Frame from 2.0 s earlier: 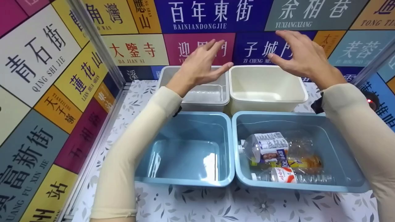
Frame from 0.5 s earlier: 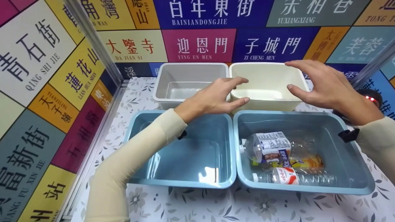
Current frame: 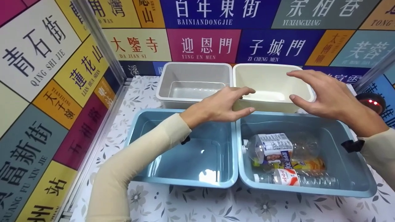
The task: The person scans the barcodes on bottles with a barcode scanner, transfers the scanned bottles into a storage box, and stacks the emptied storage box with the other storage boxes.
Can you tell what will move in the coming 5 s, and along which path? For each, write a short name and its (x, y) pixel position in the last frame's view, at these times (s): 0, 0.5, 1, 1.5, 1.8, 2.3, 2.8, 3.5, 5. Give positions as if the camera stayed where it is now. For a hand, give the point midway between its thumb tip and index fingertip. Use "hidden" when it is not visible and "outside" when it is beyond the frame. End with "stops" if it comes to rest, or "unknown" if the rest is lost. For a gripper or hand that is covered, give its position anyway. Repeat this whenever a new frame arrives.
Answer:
left hand: (258, 99) (260, 104) (262, 108) (258, 111) (254, 112) (253, 114) stops
right hand: (292, 85) (293, 93) (297, 97) (299, 102) (297, 104) (296, 113) (295, 121) (291, 129) (284, 143)

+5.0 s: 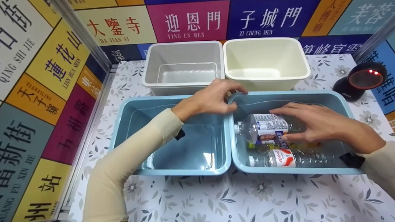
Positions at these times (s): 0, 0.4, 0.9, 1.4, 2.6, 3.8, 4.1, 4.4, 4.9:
large clear bottle with blue and white label: (276, 128) (276, 128) (277, 126) (281, 120) (308, 97) (333, 79) (340, 75) (347, 73) (355, 74)
right hand: (280, 123) (279, 123) (281, 121) (288, 115) (314, 95) (339, 77) (347, 73) (356, 72) (364, 69)

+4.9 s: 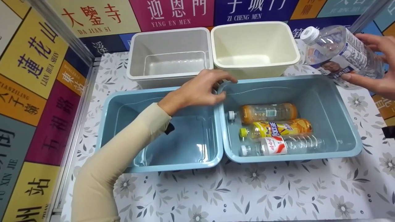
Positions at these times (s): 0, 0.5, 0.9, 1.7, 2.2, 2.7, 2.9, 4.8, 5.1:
right hand: (353, 51) (361, 53) (359, 55) (364, 57) (363, 61) (360, 62) (358, 63) unknown

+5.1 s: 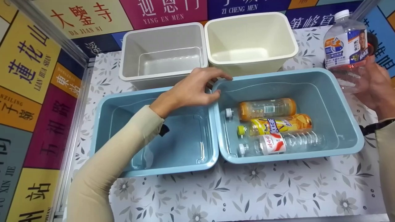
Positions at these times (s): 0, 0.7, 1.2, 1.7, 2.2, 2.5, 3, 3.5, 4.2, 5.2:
large clear bottle with blue and white label: hidden (350, 45) (349, 42) (346, 37) (331, 39) (325, 38) (315, 34) (302, 32) (286, 28) (264, 21)

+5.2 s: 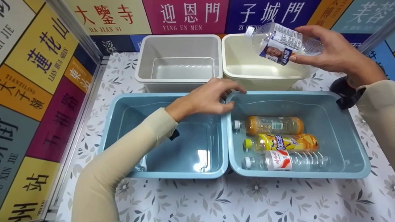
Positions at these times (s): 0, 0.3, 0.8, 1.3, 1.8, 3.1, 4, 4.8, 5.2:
large clear bottle with blue and white label: (285, 43) (277, 43) (270, 48) (263, 52) (258, 68) stops
right hand: (299, 42) (291, 42) (284, 45) (277, 49) (281, 43) (286, 48) (284, 55) (281, 66) (281, 72)

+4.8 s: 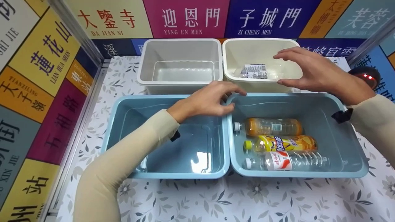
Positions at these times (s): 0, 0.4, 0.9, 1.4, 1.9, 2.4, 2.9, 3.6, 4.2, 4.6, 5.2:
right hand: (280, 69) (280, 74) (281, 81) (282, 89) (281, 99) (281, 103) (281, 113) (276, 131) (274, 141) (273, 144) (275, 156)

